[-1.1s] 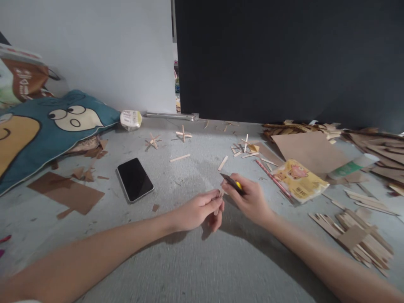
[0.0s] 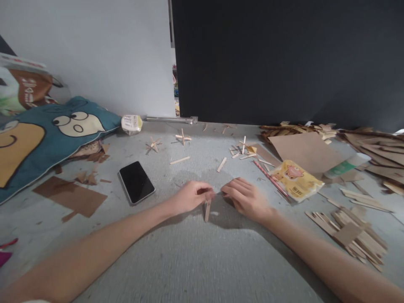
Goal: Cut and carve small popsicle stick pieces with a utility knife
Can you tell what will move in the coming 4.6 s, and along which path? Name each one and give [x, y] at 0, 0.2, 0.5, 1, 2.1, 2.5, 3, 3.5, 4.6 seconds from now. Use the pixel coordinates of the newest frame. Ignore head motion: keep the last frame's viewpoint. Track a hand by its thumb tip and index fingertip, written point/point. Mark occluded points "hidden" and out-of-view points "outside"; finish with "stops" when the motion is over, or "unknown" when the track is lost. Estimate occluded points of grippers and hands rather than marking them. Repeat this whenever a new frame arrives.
left hand: [219, 193]/[210, 200] [215, 190]/[209, 196] [207, 196]/[205, 201] [208, 199]/[205, 203] [207, 199]/[207, 202] [206, 199]/[207, 201] [205, 199]/[206, 201] stops
right hand: [229, 192]/[219, 195] [229, 191]/[219, 195] [220, 196]/[216, 198] [218, 195]/[212, 201] [219, 195]/[210, 202] [219, 195]/[210, 201] [219, 195]/[209, 202] [217, 198]/[208, 203] [216, 199]/[208, 203]

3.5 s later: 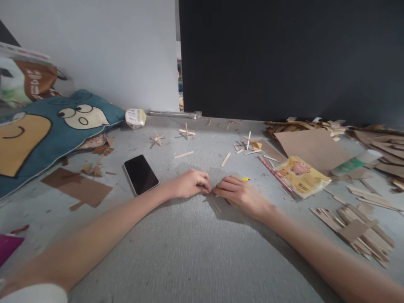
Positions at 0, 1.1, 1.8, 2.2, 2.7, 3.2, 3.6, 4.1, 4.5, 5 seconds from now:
yellow and black utility knife: [232, 185] [232, 185] [230, 185] [231, 185] [229, 181] [233, 177] [231, 181] [231, 184] [230, 186] [239, 178]
small popsicle stick piece: [215, 202] [214, 202] [215, 201] [215, 201] [220, 188] [218, 184] [210, 172] [211, 174] [207, 171] [203, 173]
left hand: [208, 192]/[209, 196] [207, 190]/[208, 197] [206, 190]/[206, 196] [207, 190]/[206, 196] [212, 184]/[212, 189] [212, 180]/[211, 187] [208, 171]/[208, 178] [211, 173]/[208, 178] [209, 169]/[205, 175] [206, 163]/[203, 172]
right hand: [221, 192]/[211, 196] [220, 193]/[211, 196] [221, 191]/[211, 195] [222, 191]/[211, 195] [229, 181]/[221, 182] [232, 178]/[226, 178] [230, 183]/[222, 168] [225, 184]/[221, 172] [223, 186]/[217, 172] [232, 178]/[226, 172]

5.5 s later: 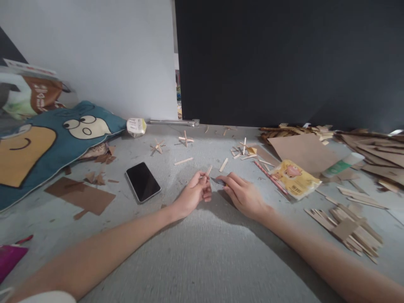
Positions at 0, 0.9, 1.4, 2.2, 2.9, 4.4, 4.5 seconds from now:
left hand: [211, 174]/[207, 180] [214, 185]/[209, 190] [215, 184]/[210, 191] [214, 184]/[213, 191] stops

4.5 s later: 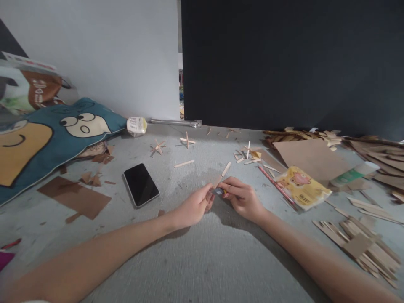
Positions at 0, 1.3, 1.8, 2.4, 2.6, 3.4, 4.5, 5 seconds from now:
yellow and black utility knife: [224, 193] [224, 192] [225, 191] [230, 187] [232, 186] [232, 180] [231, 219] [231, 220]
small popsicle stick piece: [216, 183] [216, 184] [216, 183] [207, 176] [212, 178] [207, 175] [209, 178] [210, 177]
left hand: [217, 192]/[214, 200] [216, 191]/[216, 199] [215, 189]/[216, 198] [207, 181]/[211, 189] [211, 185]/[216, 185] [207, 182]/[212, 182] [207, 187]/[209, 188] [207, 183]/[207, 191]
right hand: [224, 190]/[212, 188] [224, 191]/[212, 188] [225, 191]/[212, 187] [227, 188]/[219, 185] [219, 191]/[219, 185] [227, 180]/[229, 182] [216, 201]/[214, 206] [213, 198]/[209, 201]

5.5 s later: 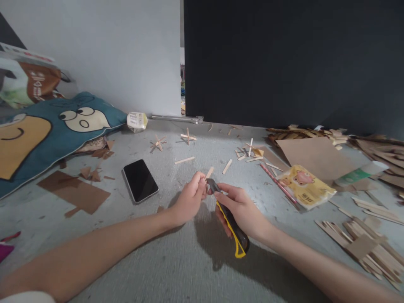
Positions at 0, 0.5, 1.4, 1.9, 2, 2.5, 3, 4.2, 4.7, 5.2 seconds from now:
yellow and black utility knife: [229, 217] [231, 204] [235, 192] [229, 201] [229, 202] [229, 203] [229, 203] [227, 183] [227, 183] [226, 186]
small popsicle stick piece: [209, 175] [206, 174] [215, 184] [210, 174] [210, 174] [210, 174] [210, 174] [207, 171] [206, 175] [209, 178]
left hand: [207, 176]/[205, 188] [207, 176]/[208, 184] [214, 186]/[218, 190] [208, 180]/[211, 190] [208, 181]/[211, 189] [208, 180]/[213, 184] [207, 181]/[211, 189] [207, 175]/[209, 178] [213, 182]/[209, 186] [213, 185]/[215, 178]
right hand: [212, 193]/[206, 195] [222, 184]/[221, 189] [220, 179]/[222, 182] [220, 191]/[210, 187] [221, 191]/[210, 191] [221, 192]/[211, 194] [221, 192]/[211, 196] [222, 185]/[215, 184] [226, 184]/[216, 178] [228, 188]/[214, 178]

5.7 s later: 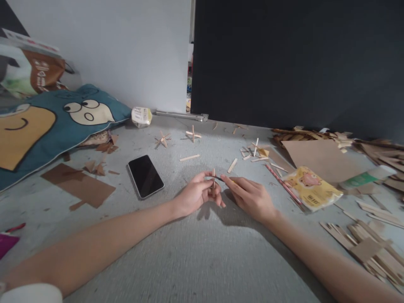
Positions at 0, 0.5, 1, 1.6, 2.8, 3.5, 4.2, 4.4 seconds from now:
small popsicle stick piece: [213, 178] [213, 176] [214, 175] [213, 175] [213, 175] [212, 180] [212, 165] [216, 168]
left hand: [218, 181]/[216, 179] [218, 189]/[217, 165] [213, 198]/[218, 169] [215, 197]/[218, 171] [218, 190]/[217, 171] [218, 175]/[209, 180] [213, 175]/[210, 186] [214, 179]/[209, 190]
right hand: [233, 188]/[218, 177] [232, 188]/[219, 176] [233, 187]/[220, 175] [231, 187]/[218, 177] [231, 188]/[217, 179] [222, 185]/[229, 192] [225, 186]/[218, 182] [222, 190]/[215, 182]

